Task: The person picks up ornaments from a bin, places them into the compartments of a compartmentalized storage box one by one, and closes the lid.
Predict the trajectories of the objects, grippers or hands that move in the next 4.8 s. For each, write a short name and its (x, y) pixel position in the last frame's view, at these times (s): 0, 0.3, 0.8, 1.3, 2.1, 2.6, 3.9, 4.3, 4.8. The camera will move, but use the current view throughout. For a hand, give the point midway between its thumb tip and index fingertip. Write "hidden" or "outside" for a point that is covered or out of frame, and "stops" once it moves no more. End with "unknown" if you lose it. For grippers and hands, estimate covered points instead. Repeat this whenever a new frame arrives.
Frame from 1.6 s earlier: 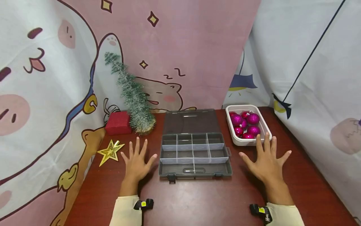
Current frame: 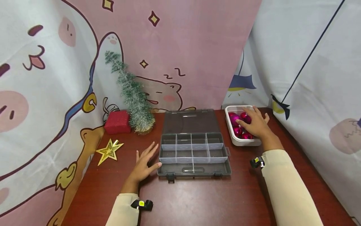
magenta glitter ball ornament: (236, 120) (236, 120) (236, 120) (237, 119) (240, 117) (240, 114) (205, 118) (195, 122) (184, 125)
right hand: (244, 114) (242, 116) (240, 118) (241, 118) (244, 116) (245, 113) (209, 119) (198, 122) (186, 125)

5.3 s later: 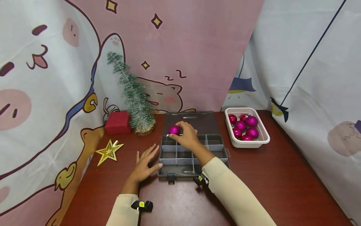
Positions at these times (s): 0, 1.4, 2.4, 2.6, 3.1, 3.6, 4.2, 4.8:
magenta glitter ball ornament: (174, 131) (169, 140) stops
right hand: (177, 130) (171, 140) (177, 136) (182, 133) (197, 129) (217, 126) (234, 125) (254, 121)

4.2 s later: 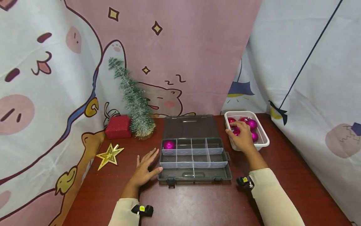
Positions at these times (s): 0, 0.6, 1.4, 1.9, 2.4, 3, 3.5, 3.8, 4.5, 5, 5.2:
magenta glitter ball ornament: (252, 124) (252, 124) (252, 124) (251, 124) (251, 124) (251, 121) (239, 120) (229, 123) (205, 130) (194, 135) (192, 135)
right hand: (233, 128) (253, 124) (257, 122) (257, 123) (257, 124) (256, 120) (243, 121) (235, 123) (212, 130) (199, 134) (197, 135)

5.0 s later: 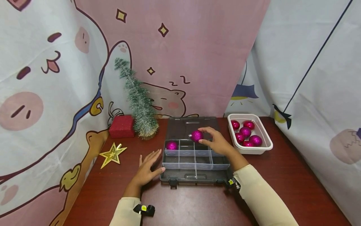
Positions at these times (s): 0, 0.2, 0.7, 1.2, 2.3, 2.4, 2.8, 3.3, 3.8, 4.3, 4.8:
magenta glitter ball ornament: (197, 136) (195, 136) (192, 136) (190, 138) (187, 144) (187, 144) (187, 145) stops
right hand: (203, 136) (200, 136) (197, 136) (194, 137) (191, 143) (191, 144) (192, 145) (193, 142) (209, 136) (234, 133) (249, 131)

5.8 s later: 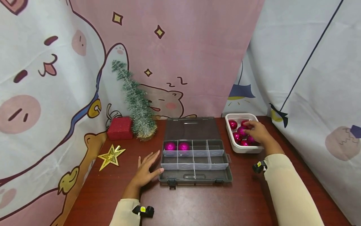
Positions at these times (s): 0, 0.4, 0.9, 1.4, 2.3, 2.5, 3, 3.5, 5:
magenta glitter ball ornament: (242, 131) (242, 131) (243, 131) (243, 131) (244, 125) (245, 124) (241, 123) (234, 125) (205, 137)
right hand: (248, 128) (248, 129) (249, 129) (249, 130) (252, 124) (252, 122) (249, 121) (242, 122) (210, 136)

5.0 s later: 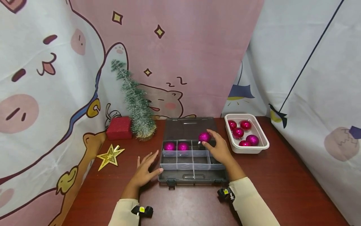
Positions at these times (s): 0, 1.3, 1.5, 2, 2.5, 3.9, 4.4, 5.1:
magenta glitter ball ornament: (204, 137) (200, 145) (200, 145) stops
right hand: (209, 137) (204, 145) (204, 145) (204, 145) (205, 144) (247, 132) (252, 132) (250, 134)

